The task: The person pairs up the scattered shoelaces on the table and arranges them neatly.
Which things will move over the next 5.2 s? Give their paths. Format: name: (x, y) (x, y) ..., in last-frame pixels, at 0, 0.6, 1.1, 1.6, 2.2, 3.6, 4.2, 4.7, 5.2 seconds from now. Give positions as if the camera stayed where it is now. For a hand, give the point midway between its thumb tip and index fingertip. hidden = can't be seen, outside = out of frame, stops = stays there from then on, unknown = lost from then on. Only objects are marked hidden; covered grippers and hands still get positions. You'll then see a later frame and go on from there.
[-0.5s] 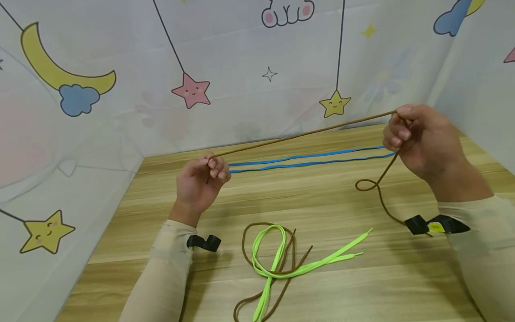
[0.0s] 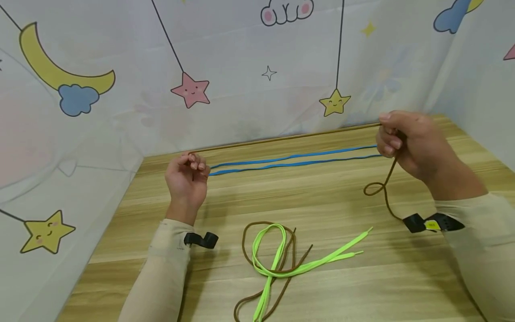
brown shoelace: (330, 131) (319, 133) (311, 134) (306, 133) (306, 134) (309, 153) (314, 156) (313, 163) (313, 172)
left hand: (187, 159) (172, 161) (165, 164) (160, 167) (160, 168) (161, 172) (170, 170) (165, 173) (170, 179)
right hand: (387, 128) (385, 129) (387, 130) (393, 129) (394, 135) (417, 128) (428, 137) stops

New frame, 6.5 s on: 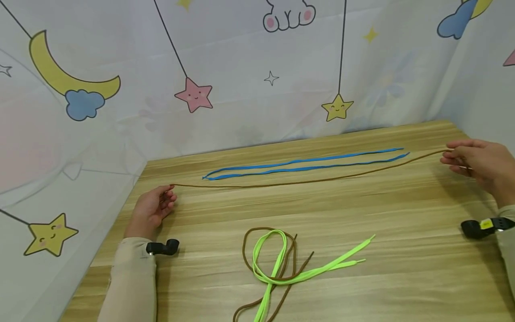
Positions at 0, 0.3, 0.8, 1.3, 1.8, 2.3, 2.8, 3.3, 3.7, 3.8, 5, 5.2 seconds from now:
left hand: (170, 185) (170, 184) (171, 184) (169, 183) (169, 181) (169, 182) (169, 181) (168, 182) (166, 182) (162, 182) (189, 174) (198, 174)
right hand: (437, 145) (442, 145) (444, 145) (448, 144) (449, 145) (451, 145) (451, 144) (454, 143) (458, 142) (458, 142) (393, 145) (365, 153)

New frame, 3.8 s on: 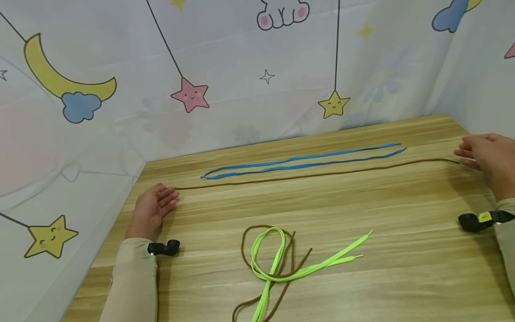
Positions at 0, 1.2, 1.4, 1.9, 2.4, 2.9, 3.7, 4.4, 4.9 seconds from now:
brown shoelace: (293, 260) (293, 260) (293, 260) (293, 260) (293, 260) (303, 250) (317, 187) (355, 174) (370, 144)
left hand: (160, 183) (187, 174) (196, 174) (214, 176) (230, 182) (246, 188) (267, 216) (251, 227) (237, 211)
right hand: (454, 136) (389, 141) (361, 149) (289, 191) (283, 235) (296, 234) (312, 174) (347, 175) (369, 154)

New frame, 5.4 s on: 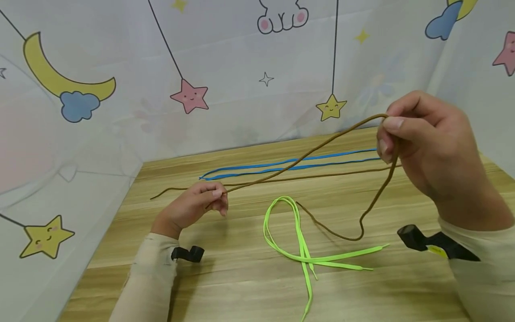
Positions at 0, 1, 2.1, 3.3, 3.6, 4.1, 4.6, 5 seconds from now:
brown shoelace: (378, 116) (377, 116) (369, 120) (350, 123) (340, 129) (335, 134) (332, 137) (326, 143)
left hand: (220, 198) (183, 177) (165, 176) (150, 180) (146, 180) (144, 181) (139, 181) (139, 182)
right hand: (383, 128) (393, 110) (397, 108) (446, 88) (449, 92) (470, 96) (476, 97) (471, 106)

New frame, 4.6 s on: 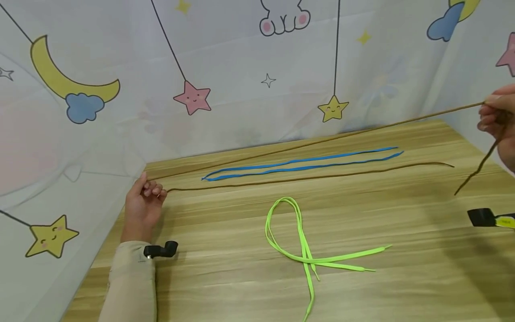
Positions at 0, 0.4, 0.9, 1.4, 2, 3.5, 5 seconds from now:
brown shoelace: (334, 137) (328, 144) (322, 151) (318, 155) (317, 160) (310, 184) (308, 191)
left hand: (143, 181) (142, 182) (144, 182) (142, 183) (143, 186) (156, 195) (153, 196)
right hand: (478, 97) (473, 106) (463, 115) (465, 120) (455, 128) (423, 157) (421, 163)

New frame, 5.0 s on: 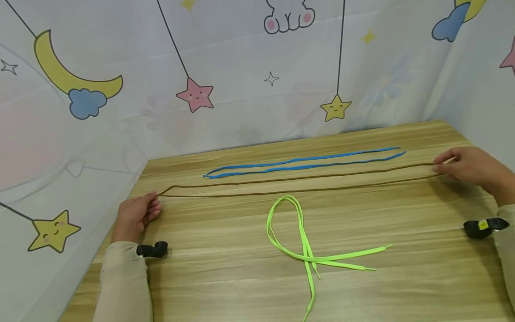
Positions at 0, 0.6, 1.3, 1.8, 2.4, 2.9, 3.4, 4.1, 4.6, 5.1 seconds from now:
right hand: (424, 164) (430, 161) (433, 156) (434, 155) (435, 154) (435, 153) (435, 154) (435, 154) (430, 152) (419, 152)

